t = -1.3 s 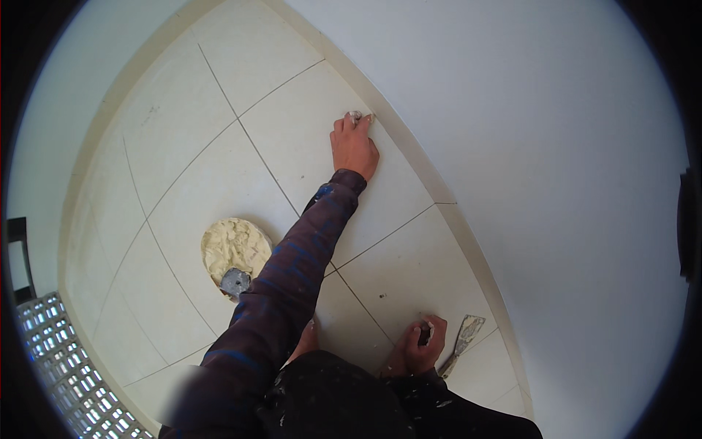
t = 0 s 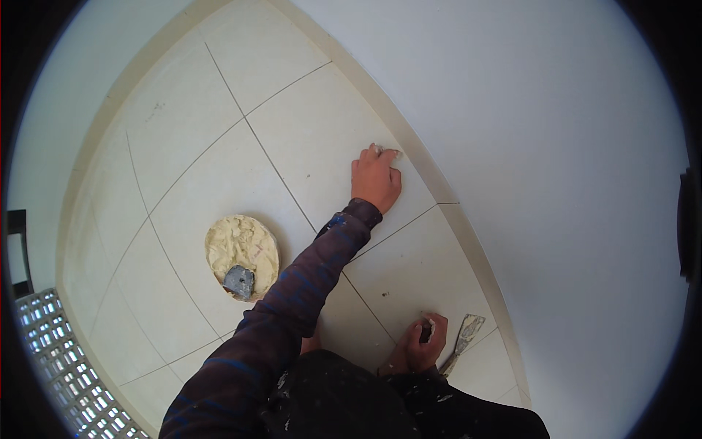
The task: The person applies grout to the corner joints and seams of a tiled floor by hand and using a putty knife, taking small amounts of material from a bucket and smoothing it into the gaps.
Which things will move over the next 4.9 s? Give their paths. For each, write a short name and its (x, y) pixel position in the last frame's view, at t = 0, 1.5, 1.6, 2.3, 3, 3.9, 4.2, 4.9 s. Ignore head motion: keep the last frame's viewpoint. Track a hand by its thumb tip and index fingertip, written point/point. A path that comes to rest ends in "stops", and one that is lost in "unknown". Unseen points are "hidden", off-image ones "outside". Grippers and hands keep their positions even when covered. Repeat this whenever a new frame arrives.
left hand: (390, 171)/(394, 152) (359, 290)/(379, 295) (346, 300)/(365, 308) (275, 309)/(279, 295) (263, 280)/(263, 266) (432, 222)/(429, 191) (434, 244)/(434, 214) (445, 248)/(451, 218)
right hand: (420, 327)/(428, 318) (403, 300)/(416, 283) (390, 304)/(403, 289) (370, 329)/(379, 317) (394, 331)/(397, 318) (431, 347)/(434, 340) (429, 349)/(432, 341) (435, 351)/(438, 344)

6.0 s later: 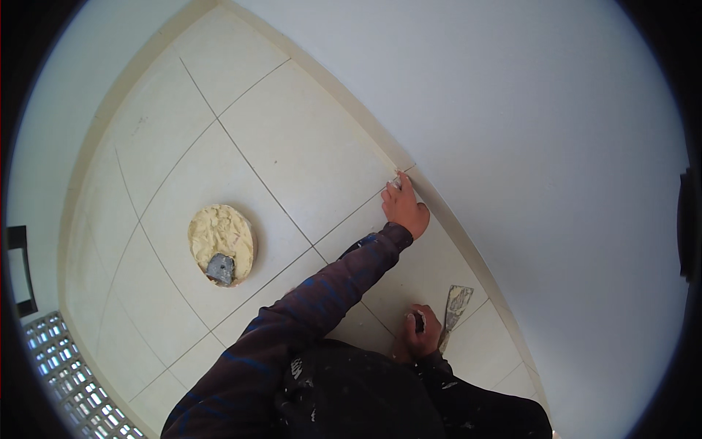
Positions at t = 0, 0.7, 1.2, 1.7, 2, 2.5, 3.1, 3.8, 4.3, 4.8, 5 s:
left hand: (406, 203)/(391, 169) (406, 210)/(398, 185) (405, 193)/(404, 180) (411, 197)/(414, 175) (417, 202)/(419, 180) (402, 206)/(392, 170) (407, 212)/(399, 172) (401, 204)/(400, 183) (397, 193)/(397, 187) (397, 187)/(402, 180) (396, 185)/(404, 176)

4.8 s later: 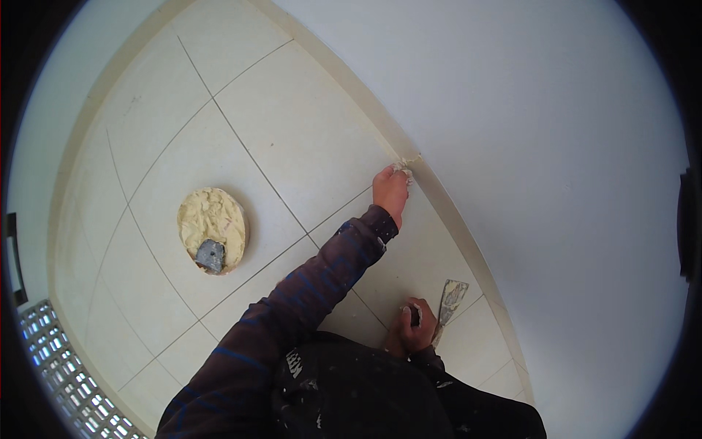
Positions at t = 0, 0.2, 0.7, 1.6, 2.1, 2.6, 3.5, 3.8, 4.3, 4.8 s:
left hand: (405, 175)/(411, 168) (405, 173)/(413, 164) (392, 168)/(395, 160) (405, 180)/(395, 158) (408, 186)/(400, 171) (382, 174)/(374, 151) (426, 255)/(427, 219) (371, 170)/(347, 136) (426, 268)/(429, 235) (245, 33)/(243, 24)
right hand: (405, 310)/(407, 303) (406, 309)/(408, 302) (405, 309)/(408, 301) (406, 310)/(408, 303) (404, 310)/(407, 302) (405, 311)/(408, 303) (404, 318)/(406, 311) (427, 341)/(443, 333) (415, 333)/(428, 327) (396, 295)/(403, 294)

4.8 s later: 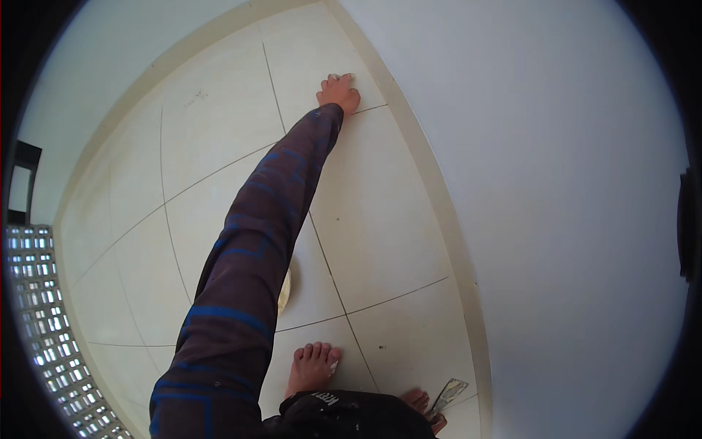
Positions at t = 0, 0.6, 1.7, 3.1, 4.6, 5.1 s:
round bucket of cream grout: (283, 291) (283, 291) (283, 291) outside (296, 376) (296, 376)
grout-smeared putty knife: (443, 401) (456, 393) (451, 419) hidden hidden hidden
left hand: (350, 94)/(349, 78) (406, 92)/(408, 78) (444, 296)/(448, 278) outside outside outside
right hand: (414, 394)/(419, 392) (435, 393)/(449, 391) outside outside outside outside

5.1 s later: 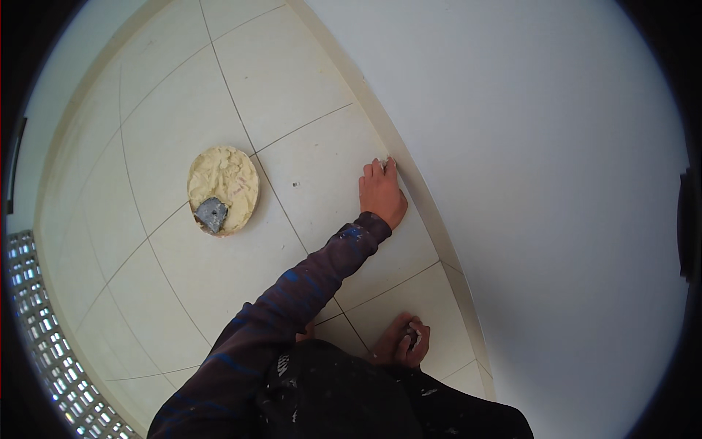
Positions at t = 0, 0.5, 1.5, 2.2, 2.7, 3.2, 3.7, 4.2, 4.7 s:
left hand: (388, 190)/(387, 159) (395, 307)/(401, 279) (364, 143)/(360, 118) (476, 308)/(482, 286) (505, 332)/(502, 307) (503, 339)/(504, 311) (515, 351)/(513, 324) (500, 322)/(509, 300) (462, 363)/(473, 340)
right hand: (408, 336)/(411, 325) (380, 369)/(386, 358) (414, 351)/(416, 341) (460, 351)/(462, 343) (485, 370)/(486, 363) (486, 371)/(487, 364) (493, 367)/(494, 362) (498, 365)/(497, 361) (443, 416)/(445, 410)

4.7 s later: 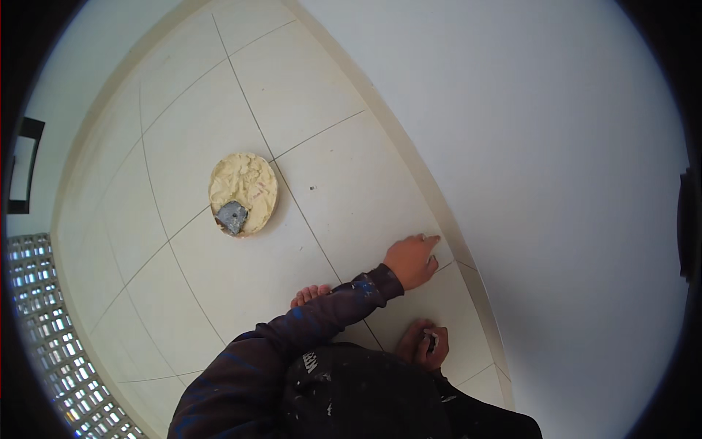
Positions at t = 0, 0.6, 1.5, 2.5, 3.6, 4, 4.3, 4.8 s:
left hand: (428, 259)/(434, 235) (326, 50)/(328, 40) (546, 303)/(548, 298) (553, 319)/(554, 312) (141, 262)/(139, 243) (157, 256)/(161, 249) (152, 259)/(159, 268) (227, 254)/(229, 267)
right hand: (427, 336)/(428, 330) (403, 202)/(404, 200) (531, 338)/(531, 333) (526, 343)/(526, 339) (321, 422)/(322, 415) (334, 416)/(335, 410) (329, 413)/(329, 406) (402, 400)/(403, 394)

